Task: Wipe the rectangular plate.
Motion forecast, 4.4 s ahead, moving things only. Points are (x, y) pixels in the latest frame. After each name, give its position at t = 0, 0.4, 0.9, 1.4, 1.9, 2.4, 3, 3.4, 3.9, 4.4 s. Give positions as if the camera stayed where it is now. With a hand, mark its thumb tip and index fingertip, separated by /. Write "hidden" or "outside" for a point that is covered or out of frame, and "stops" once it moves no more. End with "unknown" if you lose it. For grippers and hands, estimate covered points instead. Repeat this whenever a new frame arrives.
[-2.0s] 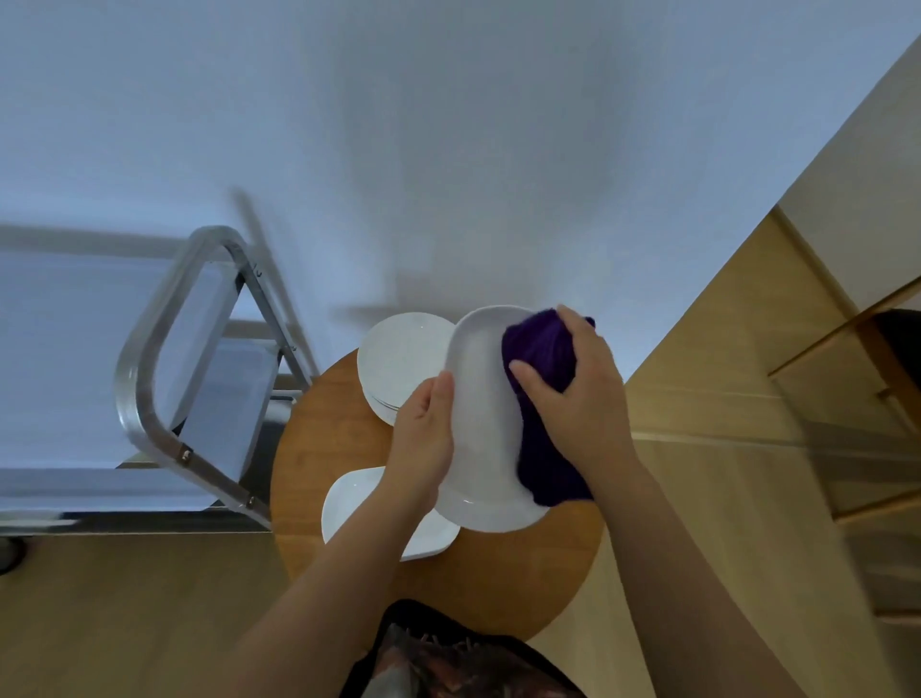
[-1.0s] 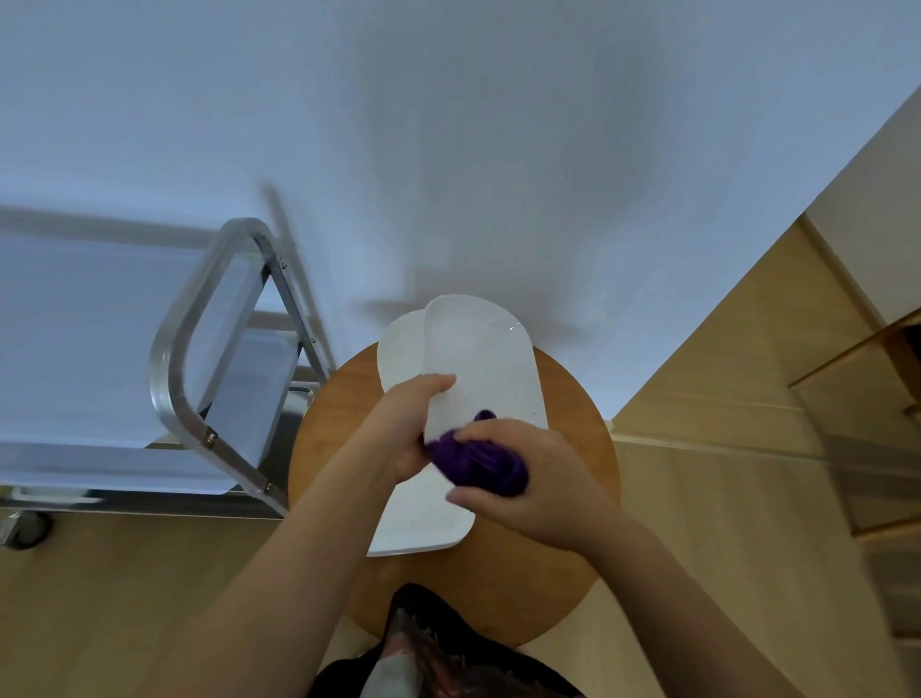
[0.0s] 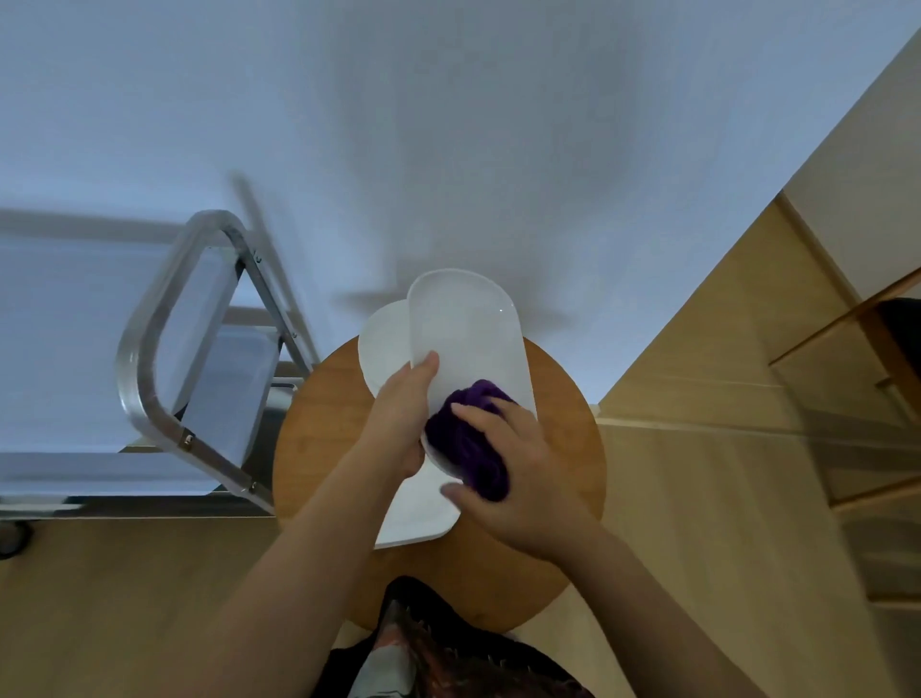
white rectangular plate: (471, 371) (472, 351) (472, 399) (463, 415) (435, 407) (452, 367) (481, 373) (463, 327) (484, 383) (461, 340)
purple cloth: (472, 435) (523, 430) (573, 435) (453, 367) (513, 412) (529, 409) (550, 372) (488, 401) (525, 376) (467, 393)
left hand: (431, 349)/(446, 356) (431, 318)/(459, 352) (415, 412)/(422, 370) (438, 404)/(454, 381) (393, 419)/(412, 374) (408, 387)/(407, 339) (438, 356)/(469, 354) (432, 334)/(445, 338) (471, 368)/(482, 375) (414, 341)/(442, 348)
right hand: (441, 491)/(452, 404) (472, 445)/(501, 372) (571, 366)/(587, 364) (414, 385)/(438, 293) (464, 386)/(489, 309) (532, 339)/(571, 346) (532, 293)/(580, 258) (454, 401)/(497, 348) (514, 305)/(525, 270) (422, 421)/(457, 357)

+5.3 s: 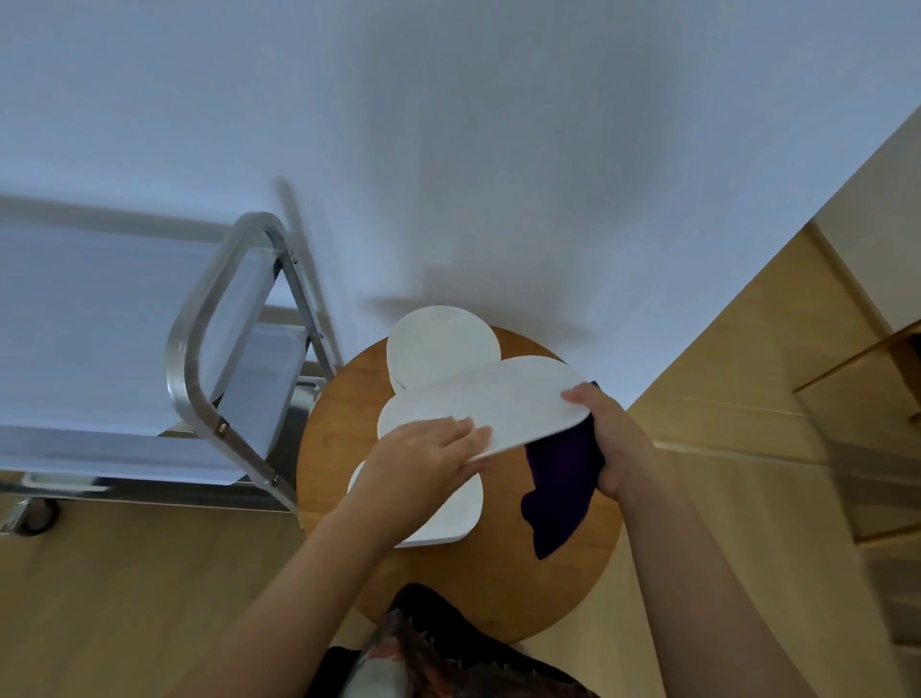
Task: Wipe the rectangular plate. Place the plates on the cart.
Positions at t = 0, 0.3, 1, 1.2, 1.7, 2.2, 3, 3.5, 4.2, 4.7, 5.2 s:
white rectangular plate: (486, 410) (475, 425) (413, 487) (411, 494) (413, 488) (416, 488) (411, 490) (409, 493) (412, 495) (395, 502) (184, 524)
stack of white rectangular plates: (429, 512) (429, 512) (429, 512) (429, 512) (429, 512) (420, 503) (416, 505) (414, 507) (416, 507) (399, 511) (206, 525)
purple cloth: (563, 478) (556, 503) (539, 545) (531, 537) (530, 503) stops
left hand: (475, 476)/(482, 436) (407, 415)/(389, 402) (358, 492)/(360, 488) (359, 500)/(360, 499) (360, 494)/(354, 500) (370, 518)/(349, 475) (356, 465)/(374, 475) (366, 461)/(370, 479) (351, 470)/(379, 482) (325, 480)/(358, 493) (97, 506)/(140, 504)
right hand: (550, 388)/(544, 397) (548, 421)/(550, 410) (521, 480)/(521, 478) (515, 482)/(522, 472) (480, 453)/(500, 441) (467, 489)/(467, 467) (448, 447)/(451, 471) (454, 451)/(456, 470) (460, 450)/(448, 475) (445, 455)/(427, 472) (306, 435)/(291, 459)

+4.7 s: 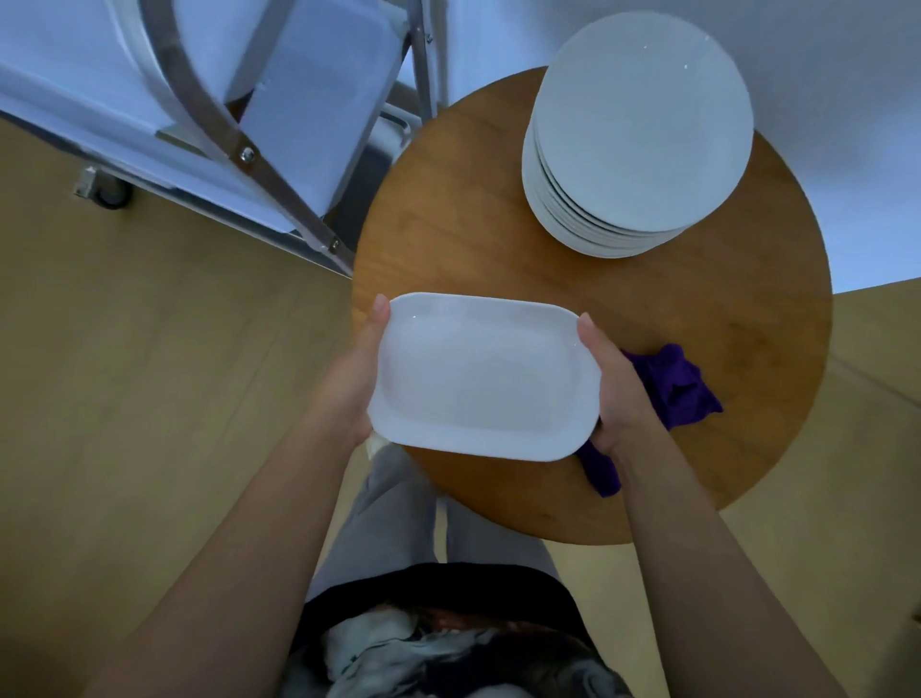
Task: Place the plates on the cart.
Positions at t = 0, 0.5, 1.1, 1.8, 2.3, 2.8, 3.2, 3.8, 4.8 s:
white rectangular plate: (484, 376) (47, 381) outside outside outside outside outside outside hidden
stack of white rectangular plates: (484, 379) (307, 334) outside outside outside outside outside outside outside
left hand: (386, 296)/(430, 323) outside/(27, 274) outside outside outside outside outside outside (112, 129)/(199, 93)
right hand: (577, 319)/(536, 328) (358, 232)/(321, 273) outside outside outside outside outside outside (252, 208)/(306, 218)

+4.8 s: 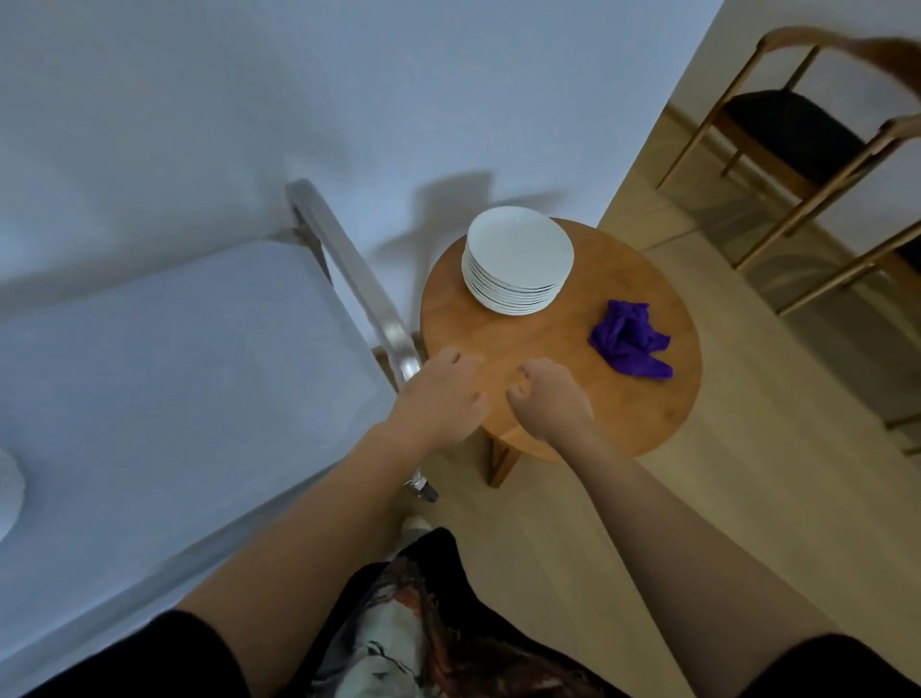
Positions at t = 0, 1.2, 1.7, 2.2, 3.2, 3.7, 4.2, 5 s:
stack of round white plates: (517, 259) (505, 269) (504, 277) (524, 286) (526, 286) (530, 286) (532, 281) (532, 275)
left hand: (482, 386)/(479, 352) (489, 235)/(483, 238) (480, 273)/(475, 264) (517, 283)/(495, 291) (486, 243)/(479, 260) (498, 251)/(471, 269) (510, 260)/(478, 266) (510, 280)/(507, 280)
right hand: (513, 378)/(518, 369) (537, 263)/(552, 275) (542, 282)/(548, 275) (560, 256)/(557, 257) (584, 238)/(556, 257) (589, 244)/(555, 258) (583, 254)/(558, 257) (552, 228)/(541, 240)

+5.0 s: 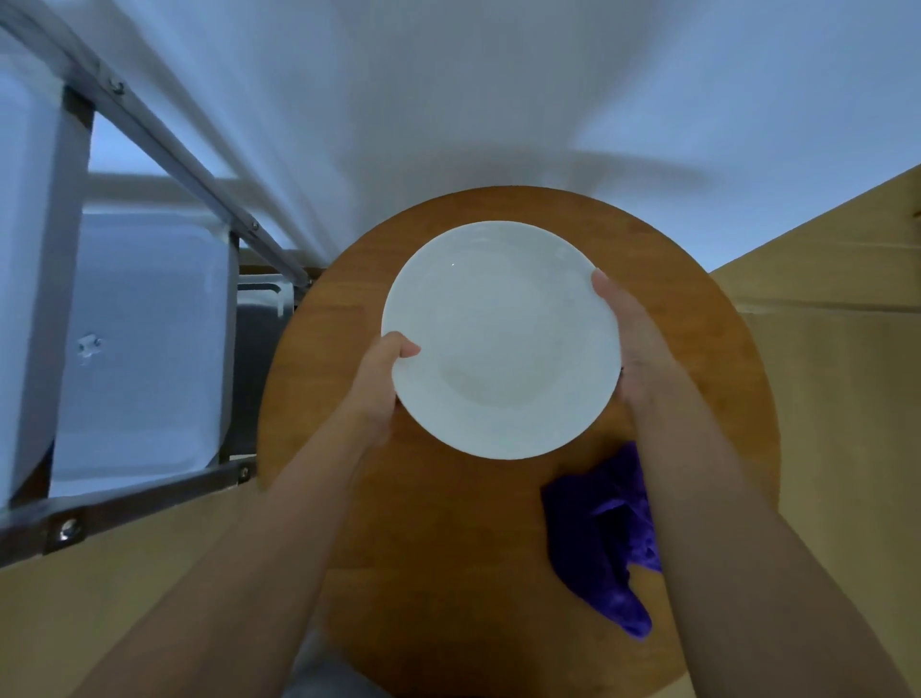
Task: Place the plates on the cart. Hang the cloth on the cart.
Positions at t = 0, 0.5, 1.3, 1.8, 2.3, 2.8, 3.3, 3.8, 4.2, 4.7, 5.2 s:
stack of round white plates: (501, 340) (450, 383) hidden hidden outside outside outside outside stops
left hand: (420, 347)/(433, 334) (324, 402)/(338, 389) unknown
right hand: (587, 270)/(560, 279) (559, 283)/(514, 306) unknown

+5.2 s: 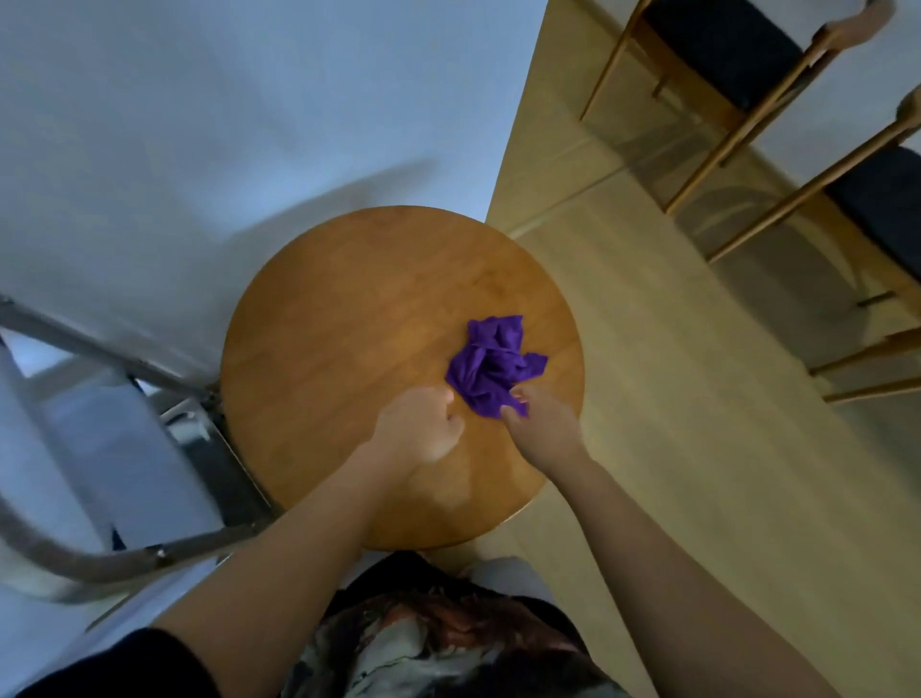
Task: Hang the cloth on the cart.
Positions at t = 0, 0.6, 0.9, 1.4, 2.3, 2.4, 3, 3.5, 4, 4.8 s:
purple cloth: (494, 366) (491, 368) (477, 365) (456, 395) (387, 361) (389, 367) (376, 401) (375, 359) (349, 385) (392, 336)
left hand: (457, 408)/(449, 392) (468, 395)/(452, 389) (450, 423)/(431, 418) (435, 424)/(386, 401) (284, 344)/(237, 370) (266, 356)/(231, 385) (369, 273)/(377, 263) (345, 321)/(346, 252) (274, 302)/(358, 236) (238, 355)/(282, 361)
right hand: (504, 402)/(509, 388) (490, 354)/(495, 352) (457, 366)/(455, 368) (418, 373)/(422, 388) (410, 257)/(452, 256) (404, 248)/(454, 240) (361, 265)/(363, 279) (378, 224)/(305, 281) (377, 341)/(329, 205) (391, 264)/(429, 251)

